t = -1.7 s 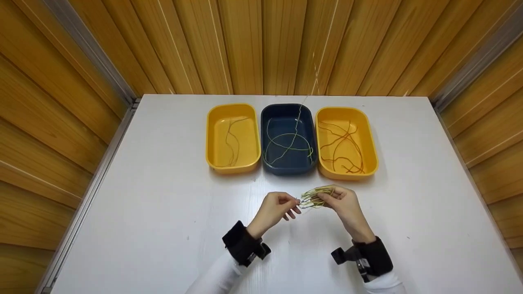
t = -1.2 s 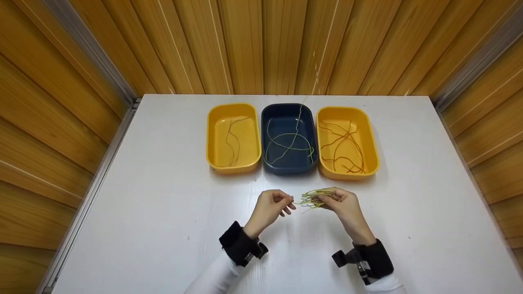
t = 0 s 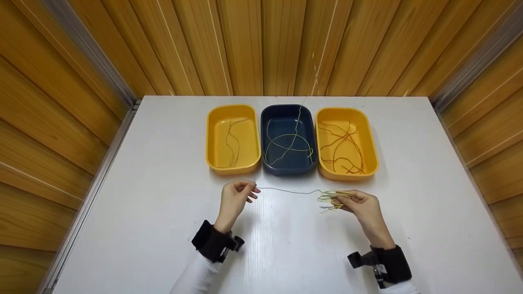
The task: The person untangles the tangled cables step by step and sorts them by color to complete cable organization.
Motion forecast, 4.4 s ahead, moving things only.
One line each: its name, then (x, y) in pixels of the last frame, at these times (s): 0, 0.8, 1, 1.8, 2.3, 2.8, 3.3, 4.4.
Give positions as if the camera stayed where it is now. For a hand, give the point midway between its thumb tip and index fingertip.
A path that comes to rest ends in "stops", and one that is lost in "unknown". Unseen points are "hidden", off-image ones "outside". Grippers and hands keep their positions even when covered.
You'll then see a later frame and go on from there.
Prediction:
thin gray wire: (289, 191) hidden hidden (230, 158) (233, 146) (236, 143) stops
left hand: (260, 187) (235, 177) (232, 176) (217, 161) (215, 155) (217, 151) (223, 150) (230, 157)
right hand: (341, 198) (350, 200) (349, 201) stops

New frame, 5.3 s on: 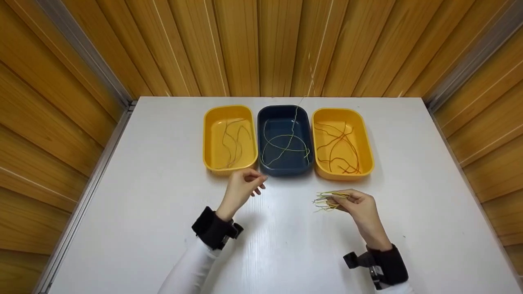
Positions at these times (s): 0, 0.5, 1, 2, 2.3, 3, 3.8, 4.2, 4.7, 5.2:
bundle of thin colored wires: (328, 200) (319, 201) (315, 203) (311, 205) (318, 204) (327, 205) (330, 207) stops
thin green wire: hidden hidden hidden (304, 201) (301, 198) (279, 186) (279, 168) (280, 160) (283, 152) (284, 151)
left hand: (270, 182) (295, 195) (304, 200) (297, 201) (291, 197) (272, 186) (270, 169) (272, 161) (276, 153) (279, 152)
right hand: (336, 199) (326, 198) (321, 201) (318, 204) (324, 201) (334, 203) stops

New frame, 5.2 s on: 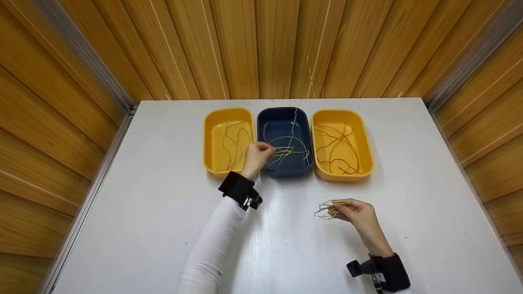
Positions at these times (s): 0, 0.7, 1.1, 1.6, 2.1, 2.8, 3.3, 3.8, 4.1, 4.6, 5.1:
bundle of thin colored wires: (331, 209) (331, 209) (331, 209) (330, 208) (328, 205) (323, 201) (320, 202) (318, 203) (318, 204) (323, 204) (332, 206)
thin green wire: (283, 153) (282, 156) (279, 166) stops
thin gray wire: hidden hidden hidden hidden hidden hidden hidden hidden (307, 202) (305, 197) (289, 189)
left hand: (278, 153) (282, 159) (282, 159) (281, 162) (283, 174) (300, 200) (309, 208) (307, 210) (302, 207) (292, 204) (271, 195)
right hand: (337, 207) (334, 206) (336, 207) (336, 206) (335, 203) (329, 199) (325, 200) (322, 201) (323, 203) (328, 204) (336, 203)

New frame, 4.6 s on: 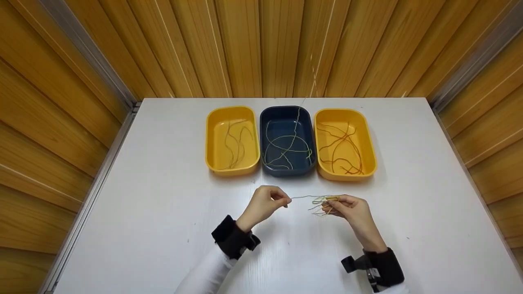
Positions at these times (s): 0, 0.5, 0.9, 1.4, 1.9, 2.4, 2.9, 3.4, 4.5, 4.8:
bundle of thin colored wires: (325, 204) (334, 206) (338, 206) (338, 207) (338, 207) (339, 208) (338, 209) (339, 209) (336, 206) (332, 202)
thin gray wire: (307, 197) (292, 189) (277, 171) (260, 160) (240, 152) (237, 148) (236, 150) (238, 151) (245, 157) (245, 157)
left hand: (294, 204) (273, 195) (253, 184) (235, 173) (223, 165) (218, 160) (221, 159) (228, 159) (239, 160) (257, 168)
right hand: (331, 203) (339, 203) (342, 203) (341, 204) (343, 205) (344, 206) (343, 206) (343, 207) (340, 203) (337, 201)

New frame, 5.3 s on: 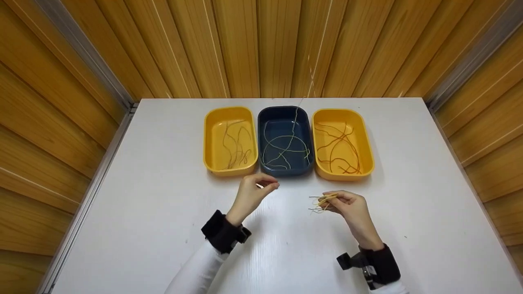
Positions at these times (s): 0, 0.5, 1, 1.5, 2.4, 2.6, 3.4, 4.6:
bundle of thin colored wires: (324, 202) (320, 203) (317, 205) (322, 208) (329, 210) (331, 211) (334, 212) (335, 213)
thin gray wire: hidden (311, 199) (310, 202) (309, 202) (270, 181) (263, 175) (238, 159) (235, 162)
left hand: (282, 187) (301, 199) (308, 205) (303, 205) (261, 183) (255, 177) (234, 159) (232, 157)
right hand: (328, 200) (325, 201) (318, 203) (321, 202) (332, 205) (334, 206) (337, 207) (338, 208)

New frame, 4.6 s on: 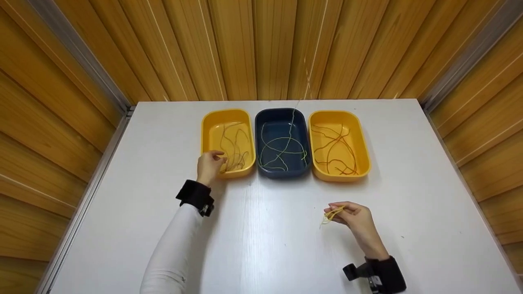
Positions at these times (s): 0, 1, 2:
bundle of thin colored wires: (333, 214) (328, 214) (297, 160)
left hand: (229, 159) (254, 191) (263, 222)
right hand: (335, 209) (330, 208) (304, 159)

